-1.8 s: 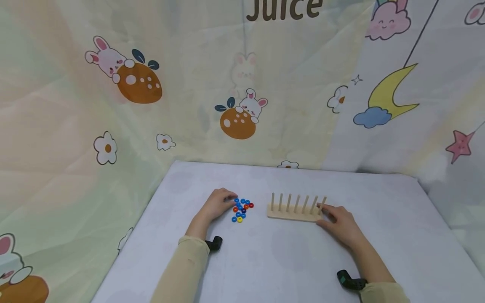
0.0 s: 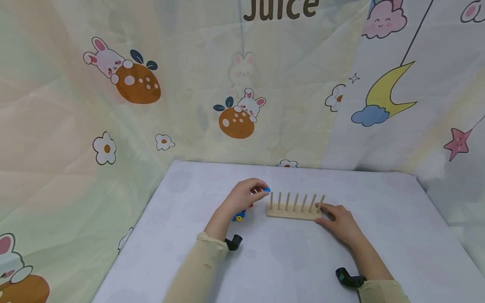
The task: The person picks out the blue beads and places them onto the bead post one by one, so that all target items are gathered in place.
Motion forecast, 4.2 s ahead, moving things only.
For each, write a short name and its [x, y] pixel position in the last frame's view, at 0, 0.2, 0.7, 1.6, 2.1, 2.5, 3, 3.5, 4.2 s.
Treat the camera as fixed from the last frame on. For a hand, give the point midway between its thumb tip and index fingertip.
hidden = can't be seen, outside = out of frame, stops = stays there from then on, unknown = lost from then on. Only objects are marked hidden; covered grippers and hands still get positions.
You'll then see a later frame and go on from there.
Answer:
blue bead: [267, 189] [271, 189] [273, 191] [272, 197] [272, 202] [272, 204] [271, 207] stops
left hand: [270, 193] [274, 193] [276, 194] [274, 198] [273, 203] [274, 205] [274, 208] [274, 208] [249, 188]

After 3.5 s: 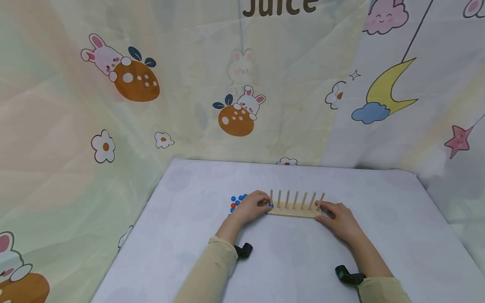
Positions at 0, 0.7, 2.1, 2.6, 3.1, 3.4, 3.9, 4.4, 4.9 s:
blue bead: [233, 199] [233, 199] [233, 199] [232, 198] [235, 194] [241, 187] [255, 182] [269, 185] [272, 189]
left hand: [273, 206] [248, 186] [235, 199] [235, 199] [237, 195] [244, 189] [258, 186] [272, 188] [275, 192]

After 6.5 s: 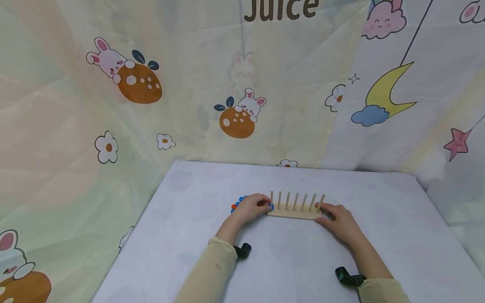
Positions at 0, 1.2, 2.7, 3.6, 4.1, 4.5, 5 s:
blue bead: [230, 218] [230, 218] [230, 218] [231, 211] [245, 198] [259, 190] [270, 189]
left hand: [274, 207] [242, 195] [232, 219] [234, 213] [246, 201] [262, 193] [273, 192]

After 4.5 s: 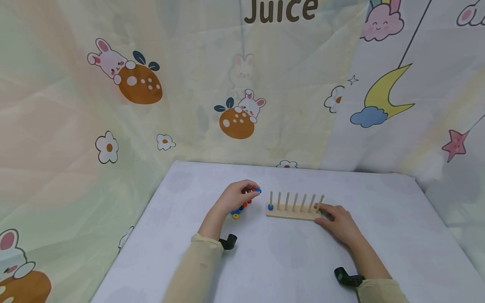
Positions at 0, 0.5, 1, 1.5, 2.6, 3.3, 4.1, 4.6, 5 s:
blue bead: [258, 190] [269, 189] [272, 196] [271, 201] stops
left hand: [261, 193] [272, 192] [274, 197] [273, 202] [261, 200] [236, 206] [233, 212] stops

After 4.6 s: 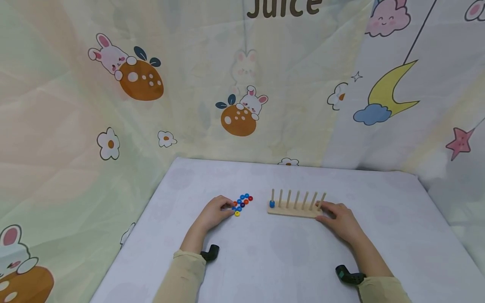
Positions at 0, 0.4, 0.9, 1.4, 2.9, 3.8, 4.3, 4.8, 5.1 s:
blue bead: [234, 209] [233, 208] [235, 202] [246, 194] [273, 191] [273, 200] stops
left hand: [236, 210] [236, 210] [237, 204] [248, 195] [275, 192] [274, 201] [272, 200] [251, 197] [240, 203]

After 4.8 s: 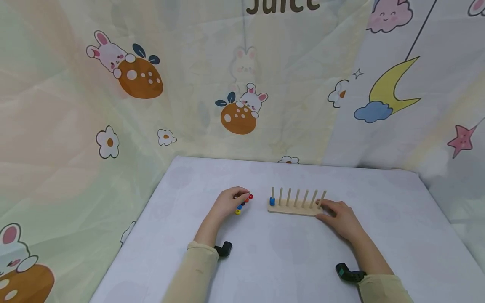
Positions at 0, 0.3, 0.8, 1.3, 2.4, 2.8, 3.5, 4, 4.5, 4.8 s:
blue bead: [239, 207] [239, 207] [239, 207] [239, 207] [245, 194] [255, 189] [271, 184] [273, 188] [273, 195] [273, 197]
left hand: [251, 195] [240, 201] [239, 207] [241, 208] [246, 198] [258, 191] [275, 187] [276, 190] [275, 195] [275, 197]

